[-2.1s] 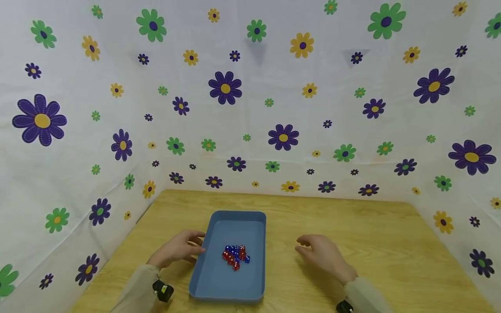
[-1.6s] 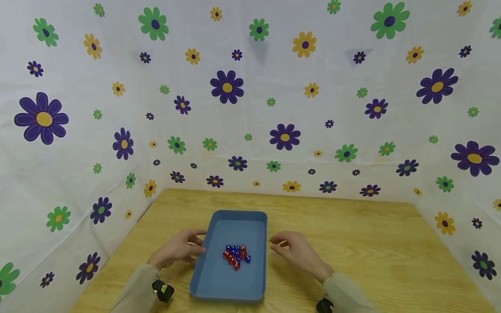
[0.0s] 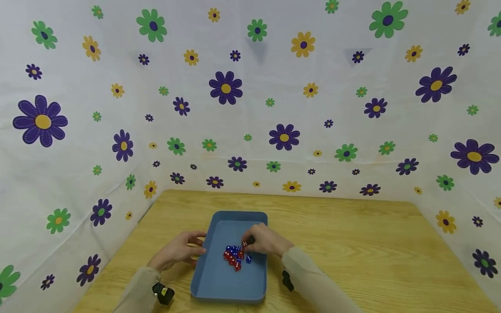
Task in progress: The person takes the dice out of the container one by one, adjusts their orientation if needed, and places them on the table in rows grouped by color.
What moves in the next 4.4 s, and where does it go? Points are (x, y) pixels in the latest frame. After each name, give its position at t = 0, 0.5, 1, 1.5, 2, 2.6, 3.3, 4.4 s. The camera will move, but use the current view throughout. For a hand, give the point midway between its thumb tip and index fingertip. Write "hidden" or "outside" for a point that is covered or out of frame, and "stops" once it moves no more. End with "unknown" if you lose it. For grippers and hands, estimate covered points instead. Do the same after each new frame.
red die: (245, 244) (244, 238) (254, 229) (267, 223) (278, 225) (277, 228) stops
right hand: (235, 242) (235, 234) (244, 227) (256, 221) (266, 222) (266, 226) stops

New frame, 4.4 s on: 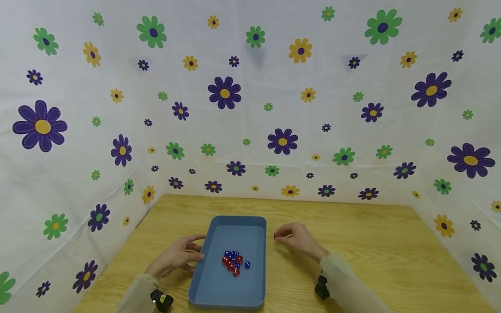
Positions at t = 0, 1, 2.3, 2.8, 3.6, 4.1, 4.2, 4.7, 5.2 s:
red die: (240, 260) (240, 260) (240, 259) (240, 257) (263, 233) (291, 234) stops
right hand: (266, 232) (239, 243) (232, 254) (232, 252) (253, 230) (279, 232) stops

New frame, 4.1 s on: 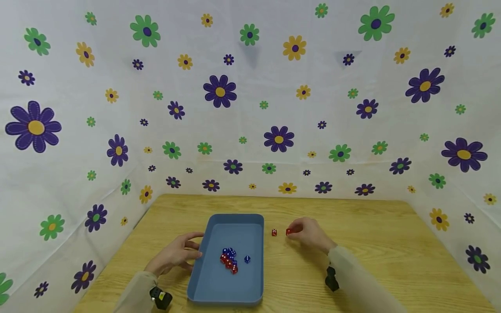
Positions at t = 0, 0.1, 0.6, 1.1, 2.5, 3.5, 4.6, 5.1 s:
right hand: (277, 230) (279, 230) (277, 229) (277, 231) (273, 226) (237, 235) (227, 247) (225, 248)

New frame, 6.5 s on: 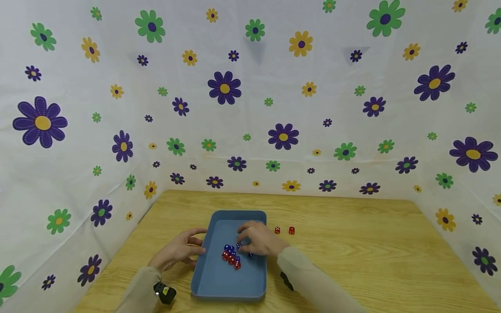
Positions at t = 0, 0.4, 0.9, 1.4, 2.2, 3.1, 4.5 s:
blue die: (239, 246) (239, 245) (247, 239) (263, 234) (300, 228) (302, 230) (279, 245)
right hand: (231, 241) (232, 241) (238, 236) (254, 231) (287, 225) (290, 228) (268, 241)

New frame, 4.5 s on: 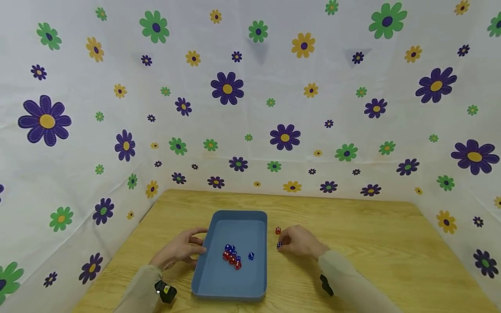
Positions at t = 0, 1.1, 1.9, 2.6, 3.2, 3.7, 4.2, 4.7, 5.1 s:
red die: (237, 265) (237, 265) (237, 265) (236, 267) (240, 256) (259, 241) (285, 231) (302, 229) (307, 230)
right hand: (269, 242) (244, 241) (231, 259) (227, 262) (231, 253) (249, 238) (274, 228) (289, 226) (294, 227)

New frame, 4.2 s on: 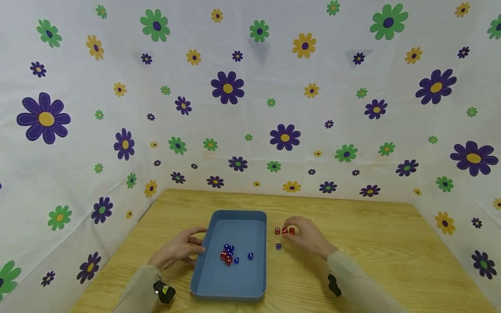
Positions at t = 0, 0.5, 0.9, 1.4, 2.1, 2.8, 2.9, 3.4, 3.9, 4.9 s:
red die: (284, 231) (302, 229) (306, 230) stops
right hand: (273, 228) (289, 226) (293, 227) (294, 228) (293, 228) (293, 226) (293, 224) (281, 224) (261, 228) (225, 251)

